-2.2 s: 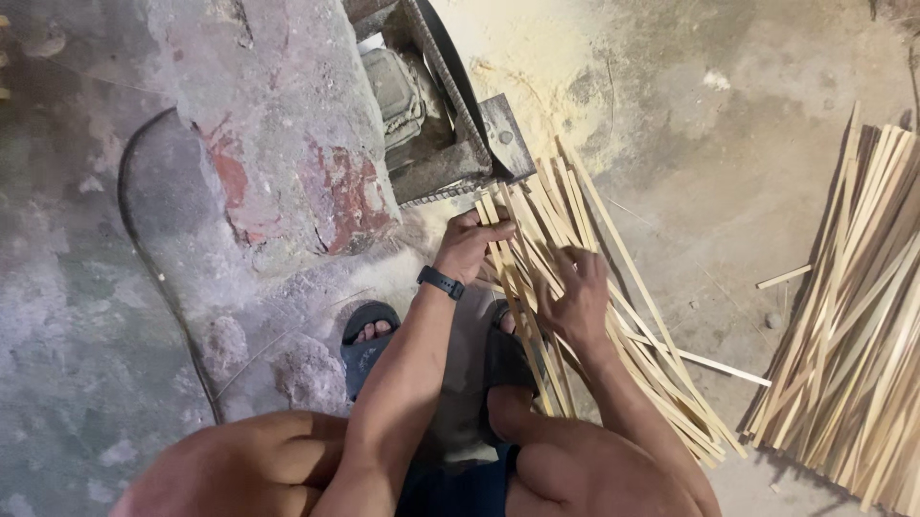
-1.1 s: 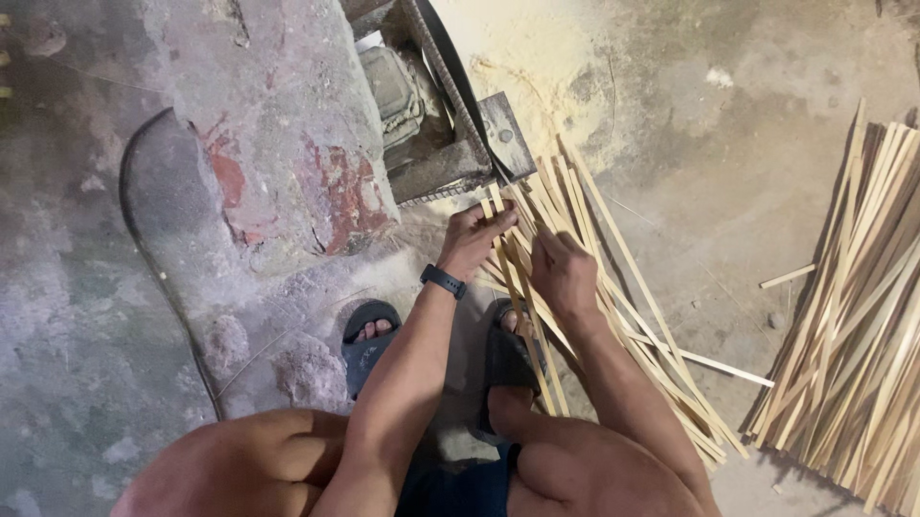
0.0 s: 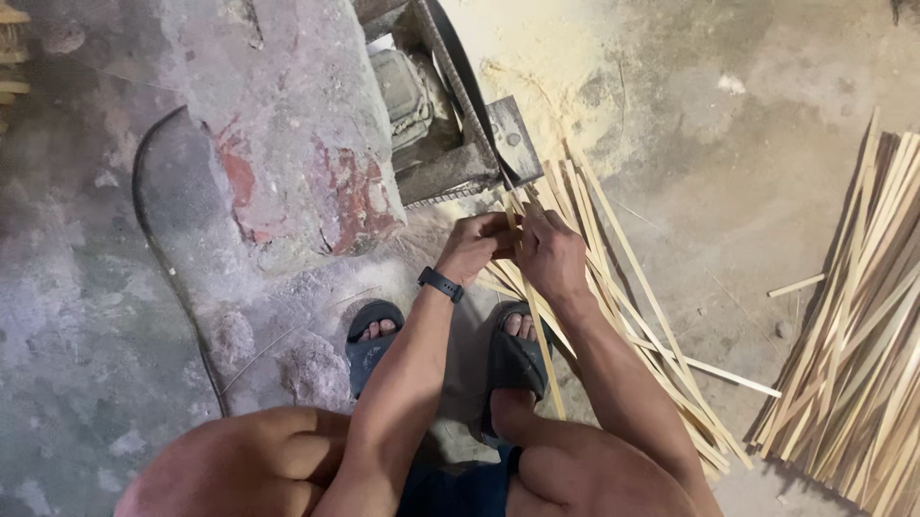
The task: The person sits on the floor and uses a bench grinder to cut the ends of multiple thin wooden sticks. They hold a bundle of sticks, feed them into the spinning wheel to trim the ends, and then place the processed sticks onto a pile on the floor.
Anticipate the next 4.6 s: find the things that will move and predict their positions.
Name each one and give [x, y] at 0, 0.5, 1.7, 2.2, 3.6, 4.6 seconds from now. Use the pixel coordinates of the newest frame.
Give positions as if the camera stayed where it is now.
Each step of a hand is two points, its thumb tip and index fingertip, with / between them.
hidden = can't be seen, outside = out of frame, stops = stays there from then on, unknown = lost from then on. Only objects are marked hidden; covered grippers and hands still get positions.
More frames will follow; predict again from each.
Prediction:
bundle of thin wooden sticks: [618, 316] [618, 316] [579, 320] [625, 310] [520, 273] [520, 273]
left hand: [513, 234]/[520, 222] [521, 215]/[527, 211] [538, 273]/[535, 275] [580, 294]/[558, 273] [743, 301]/[725, 296] [869, 359]/[823, 338]
right hand: [531, 226]/[528, 218] [543, 250]/[542, 234] [591, 358]/[608, 353] [622, 369]/[655, 342] [781, 329]/[885, 316] [888, 363]/[918, 389]

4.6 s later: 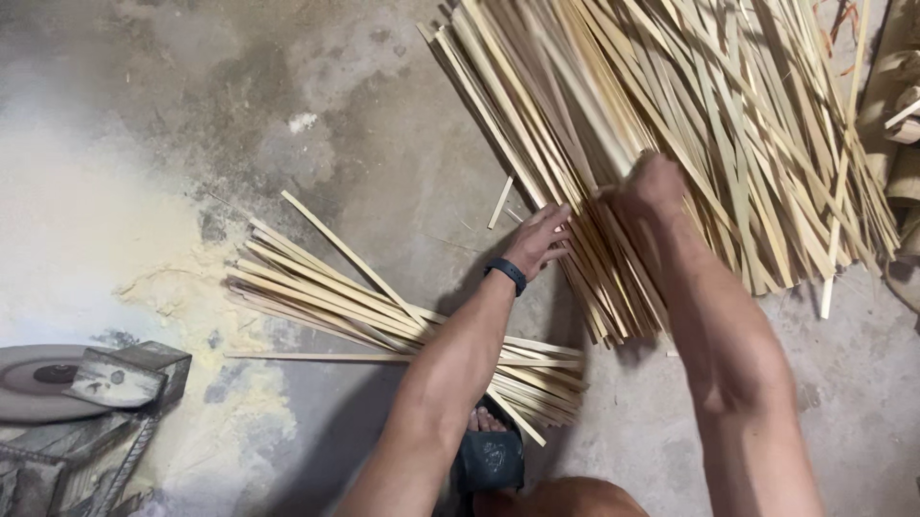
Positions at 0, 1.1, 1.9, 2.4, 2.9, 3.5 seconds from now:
bundle of thin wooden sticks: [611, 136] [583, 129] [524, 153] [497, 159] [400, 153] [284, 189]
left hand: [566, 207]/[555, 206] [604, 128]/[610, 112] [540, 151]/[549, 132] [514, 157]/[519, 140] [407, 150]/[411, 119] [252, 154]/[271, 127]
right hand: [599, 190]/[640, 187] [619, 192]/[642, 153] [584, 186]/[635, 143] [591, 195]/[637, 137] [623, 182]/[641, 161] [641, 192]/[705, 159]

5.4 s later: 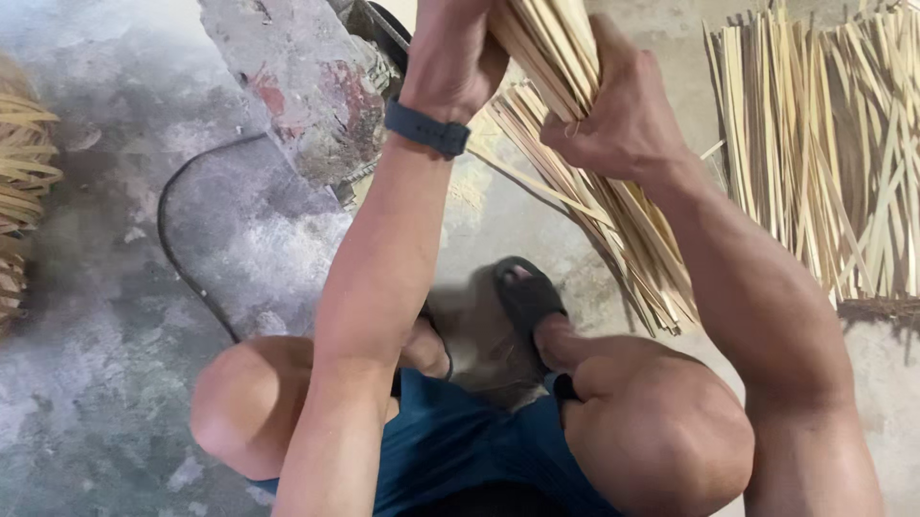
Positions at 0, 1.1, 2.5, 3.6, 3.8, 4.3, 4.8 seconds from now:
bundle of thin wooden sticks: [549, 43] [472, 303] [420, 306] [433, 307] stops
left hand: outside [421, 228]/[425, 220] [375, 246]/[379, 235] stops
right hand: [556, 124]/[565, 45] [462, 246]/[463, 240] [402, 260]/[403, 255] [386, 228]/[386, 225] [407, 254]/[407, 240] [377, 230]/[374, 216] [401, 266]/[406, 247]

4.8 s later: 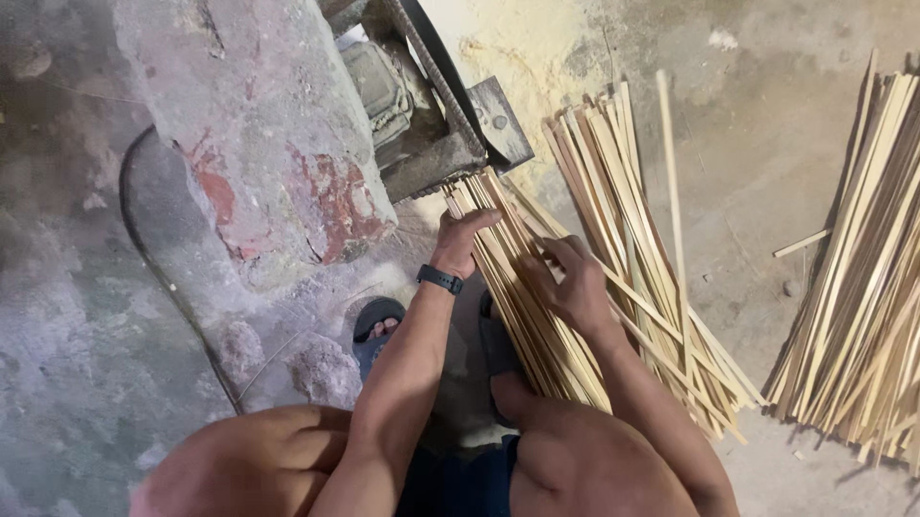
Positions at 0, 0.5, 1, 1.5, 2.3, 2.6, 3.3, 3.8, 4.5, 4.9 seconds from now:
bundle of thin wooden sticks: [525, 294] [521, 298] [522, 300] [519, 298] [523, 298] [502, 307] [518, 304] [519, 297] stops
left hand: [495, 216]/[494, 211] [499, 219]/[498, 213] [497, 220]/[498, 214] [496, 217]/[494, 210] [496, 221]/[499, 216] [462, 247]/[463, 221] [486, 228]/[484, 218] [495, 216]/[495, 209] [497, 211]/[498, 206] [490, 218]/[491, 209]
right hand: [537, 256]/[545, 238] [542, 253]/[551, 248] [528, 254]/[539, 253] [522, 206]/[521, 199] [532, 244]/[539, 227] [514, 248]/[522, 232] [562, 256]/[562, 246] [517, 206]/[517, 190] [543, 245]/[542, 235] [546, 236]/[543, 221]

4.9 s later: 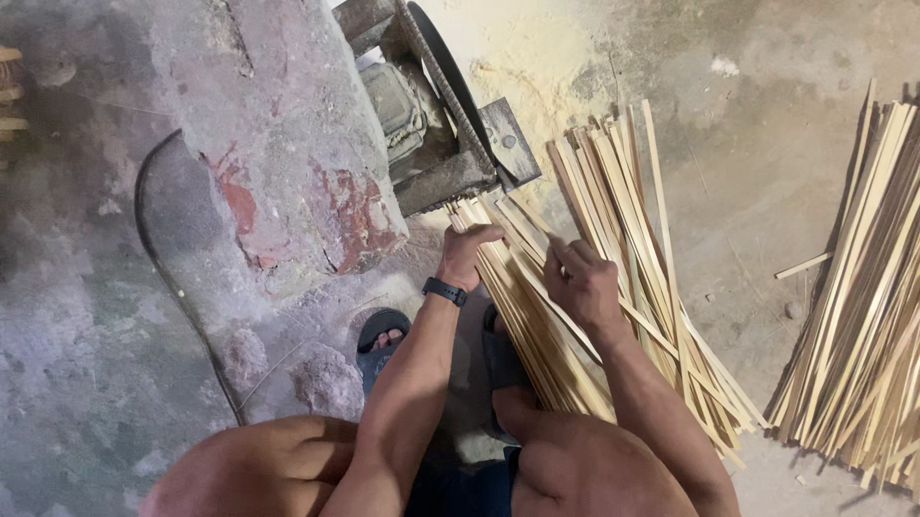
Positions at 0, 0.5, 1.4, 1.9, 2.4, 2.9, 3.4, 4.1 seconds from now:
right hand: [553, 251]/[550, 237] [549, 247]/[547, 236] [551, 258]/[549, 248] [537, 228]/[537, 225] [558, 253]/[558, 241] [549, 241]/[548, 232] [550, 235]/[546, 221] [564, 260]/[560, 240]

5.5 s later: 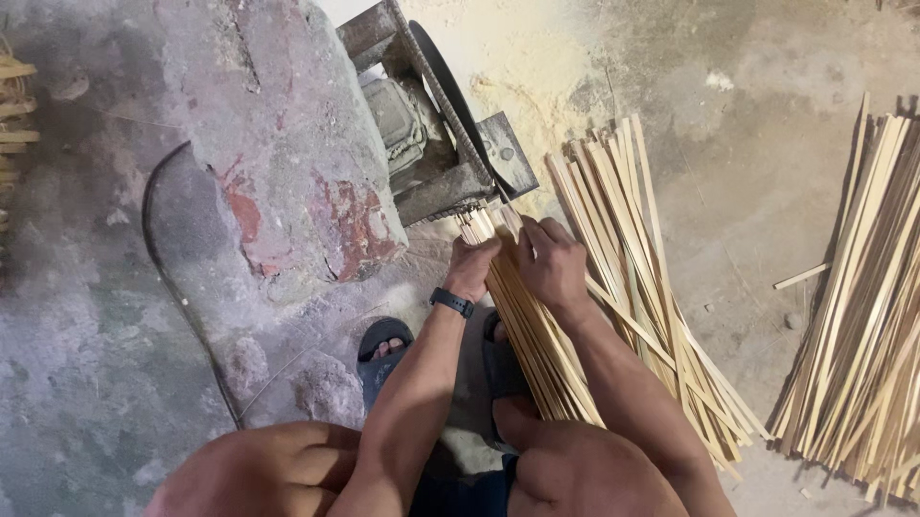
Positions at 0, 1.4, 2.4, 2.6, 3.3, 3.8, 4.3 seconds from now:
right hand: [523, 230]/[524, 217] [547, 279]/[544, 279] [551, 252]/[549, 238] [552, 279]/[553, 266] [547, 267]/[551, 254] [549, 259]/[548, 248] [539, 245]/[544, 235]

